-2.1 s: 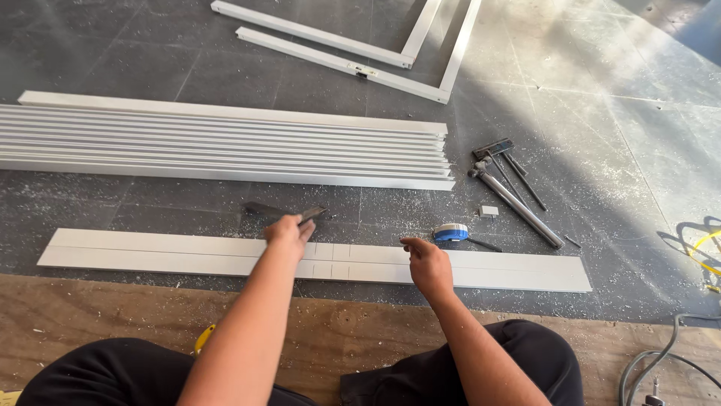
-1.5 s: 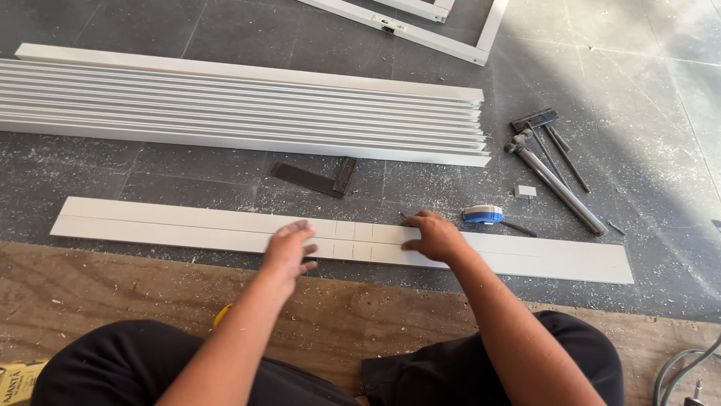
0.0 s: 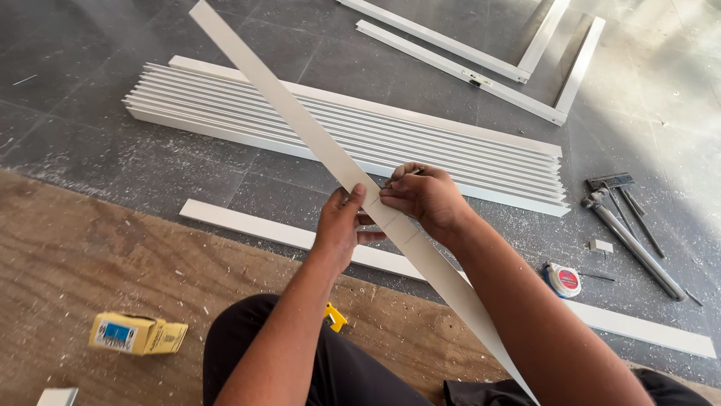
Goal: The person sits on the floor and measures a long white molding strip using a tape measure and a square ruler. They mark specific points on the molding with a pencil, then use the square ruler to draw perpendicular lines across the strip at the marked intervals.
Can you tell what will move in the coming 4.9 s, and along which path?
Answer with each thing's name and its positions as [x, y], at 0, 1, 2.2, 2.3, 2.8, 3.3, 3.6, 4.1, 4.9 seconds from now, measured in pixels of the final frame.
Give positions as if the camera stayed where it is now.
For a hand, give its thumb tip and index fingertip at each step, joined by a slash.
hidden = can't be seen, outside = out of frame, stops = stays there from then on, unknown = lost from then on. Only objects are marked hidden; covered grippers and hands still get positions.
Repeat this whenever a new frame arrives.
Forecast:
white molding strip: [381, 212] [387, 213] [390, 219] [391, 220] [391, 223] [392, 223] stops
dark pencil: [403, 176] [403, 177] [408, 189] [409, 187] [419, 202] [430, 212] [434, 214] [438, 218] [447, 201]
right hand: [396, 182]/[397, 176] [391, 185]/[391, 182] [400, 195]/[401, 194] [397, 195]/[400, 192] [406, 212]/[408, 209] [417, 223]/[418, 217] [420, 225]/[421, 222] [426, 230]/[427, 224] [438, 209]/[436, 203]

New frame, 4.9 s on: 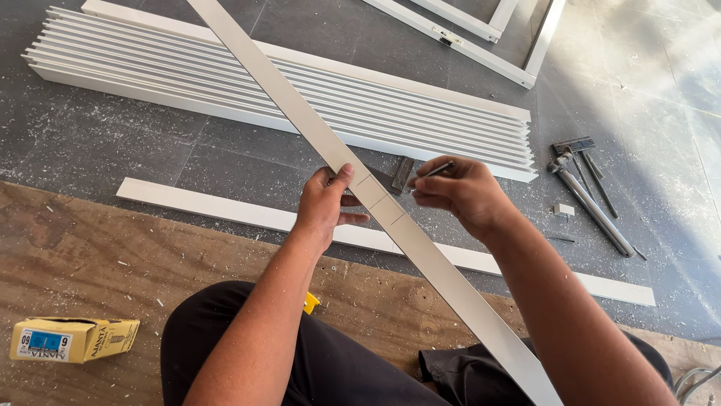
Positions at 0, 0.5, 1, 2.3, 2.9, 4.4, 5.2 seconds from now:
dark pencil: [433, 173] [386, 166] [384, 170] [386, 180] [384, 178] [409, 209] [431, 174]
right hand: [424, 182]/[421, 176] [391, 159]/[382, 163] [382, 171]/[381, 175] [385, 180]/[389, 184] [385, 177]/[387, 182] [408, 210]/[410, 213] [427, 179]/[418, 176]

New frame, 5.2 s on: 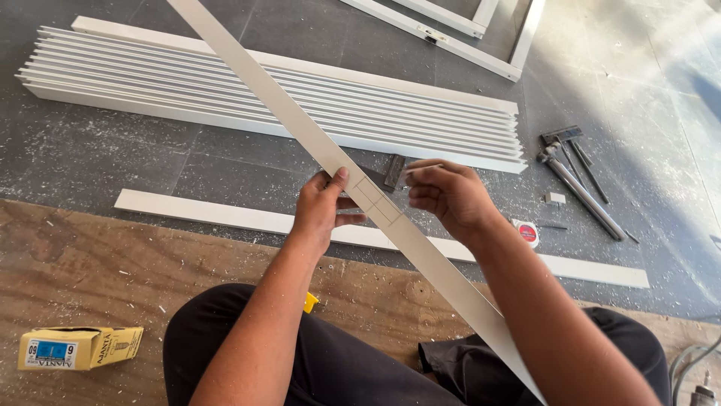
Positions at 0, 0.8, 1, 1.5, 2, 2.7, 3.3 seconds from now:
dark pencil: [422, 168] [416, 190] [417, 191] [423, 192] [442, 217] [435, 224] [483, 251]
left hand: [344, 168]/[354, 176] [350, 171]/[367, 171] [351, 172]/[367, 171] [351, 174]/[367, 173] [348, 175]/[364, 173] [348, 177]/[363, 177] [331, 168]/[343, 163]
right hand: [418, 173]/[409, 171] [407, 192]/[399, 188] [406, 192]/[398, 190] [413, 195]/[404, 192] [429, 217]/[418, 212] [426, 227]/[417, 222] [458, 257]/[463, 236]

